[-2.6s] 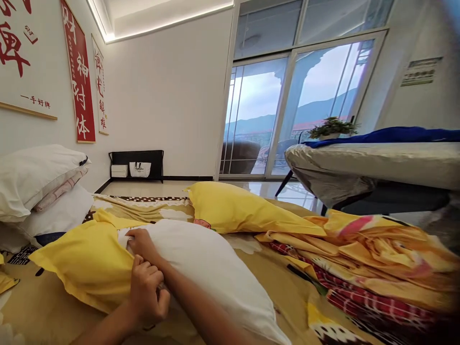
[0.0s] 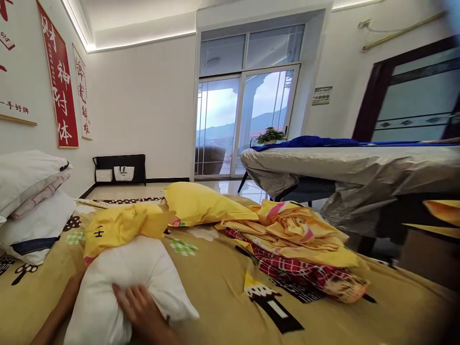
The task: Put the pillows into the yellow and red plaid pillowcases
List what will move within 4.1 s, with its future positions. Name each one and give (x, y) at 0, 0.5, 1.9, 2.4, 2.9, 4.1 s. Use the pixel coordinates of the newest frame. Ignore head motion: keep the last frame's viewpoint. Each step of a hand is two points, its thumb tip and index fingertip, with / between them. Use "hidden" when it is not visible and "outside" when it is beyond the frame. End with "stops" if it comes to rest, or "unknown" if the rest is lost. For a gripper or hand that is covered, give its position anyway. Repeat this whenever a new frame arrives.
white pillow: (128, 286) (131, 281) (131, 281) (131, 281) (134, 248) (127, 281)
yellow pillowcase with rabbit print: (126, 226) (131, 228) (132, 223) (135, 239) stops
left hand: (92, 277)/(99, 274) (126, 248)/(132, 224) unknown
right hand: (126, 296)/(115, 280) (169, 248)/(164, 226) (168, 195)/(170, 197) unknown

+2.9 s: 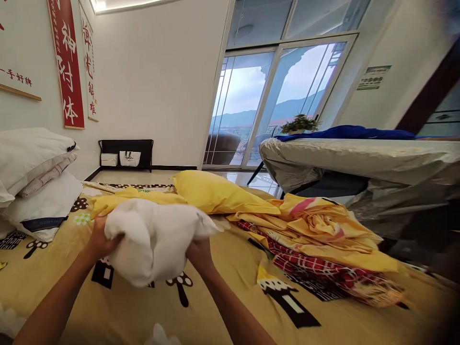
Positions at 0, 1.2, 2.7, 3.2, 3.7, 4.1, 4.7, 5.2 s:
white pillow: (152, 238) (140, 267) (143, 271) (142, 264) (143, 256) (143, 247) (136, 255) (136, 260)
yellow pillowcase with rabbit print: (137, 198) (137, 198) (143, 218) (142, 216) (145, 212) (146, 208) (143, 211) (143, 214)
left hand: (126, 232)/(125, 223) (110, 233)/(114, 229) (123, 234)/(124, 234) (124, 228)/(126, 229) unknown

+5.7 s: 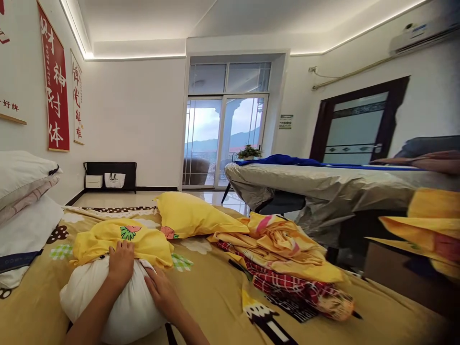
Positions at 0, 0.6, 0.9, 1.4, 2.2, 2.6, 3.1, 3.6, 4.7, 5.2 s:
white pillow: (115, 297) (111, 280) (116, 288) (117, 262) (112, 265) (96, 268) (78, 272) (67, 268) (62, 267) (62, 255)
yellow pillowcase with rabbit print: (124, 242) (121, 236) (118, 237) (99, 219) (113, 220) (107, 219) (102, 223) (104, 234) (104, 240) (98, 240)
left hand: (127, 253)/(134, 248) (132, 249)/(136, 250) (119, 258)/(123, 257) (102, 234)/(99, 245) (74, 250)/(82, 238) (67, 257)/(75, 246) (37, 274)/(46, 264) (39, 265)/(41, 277) (75, 294)/(91, 282) (72, 263)/(78, 257)
right hand: (146, 276)/(140, 264) (120, 281)/(123, 258) (139, 300)/(139, 269) (122, 266)/(138, 235) (76, 265)/(74, 255) unknown

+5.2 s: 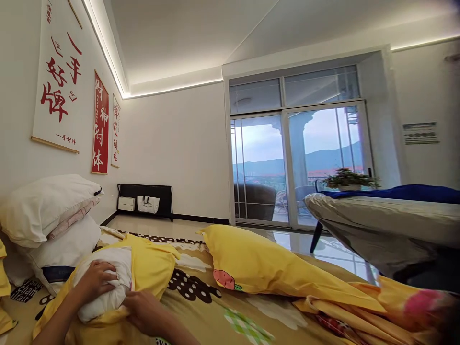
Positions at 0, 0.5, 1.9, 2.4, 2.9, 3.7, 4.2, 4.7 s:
white pillow: (106, 278) (115, 288) (114, 295) (110, 252) hidden hidden hidden hidden
yellow pillowcase with rabbit print: (140, 270) (140, 267) (143, 339) (142, 320) outside outside (194, 336) (196, 306)
left hand: (115, 290)/(120, 285) (123, 332)/(124, 341) unknown
right hand: (128, 321)/(127, 317) (151, 328)/(153, 326) (166, 289)/(163, 272) (194, 248)/(187, 248) (234, 261)/(226, 261) (294, 302)/(286, 309) (307, 325)/(288, 315) (286, 250)/(266, 235)

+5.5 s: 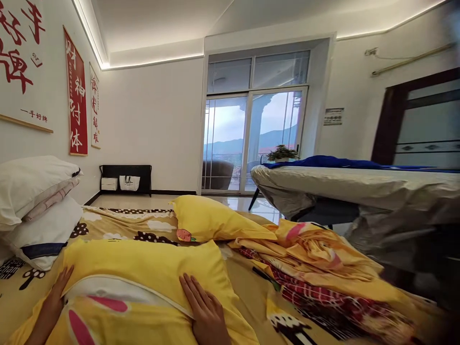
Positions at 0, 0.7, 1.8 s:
white pillow: (122, 290) hidden (130, 263)
yellow pillowcase with rabbit print: (137, 297) (144, 289) (154, 311)
left hand: (65, 290)/(74, 266) (48, 231)/(53, 229) (188, 278)/(196, 269)
right hand: (202, 309)/(178, 277) (206, 228)/(191, 219) (206, 253)/(198, 249)

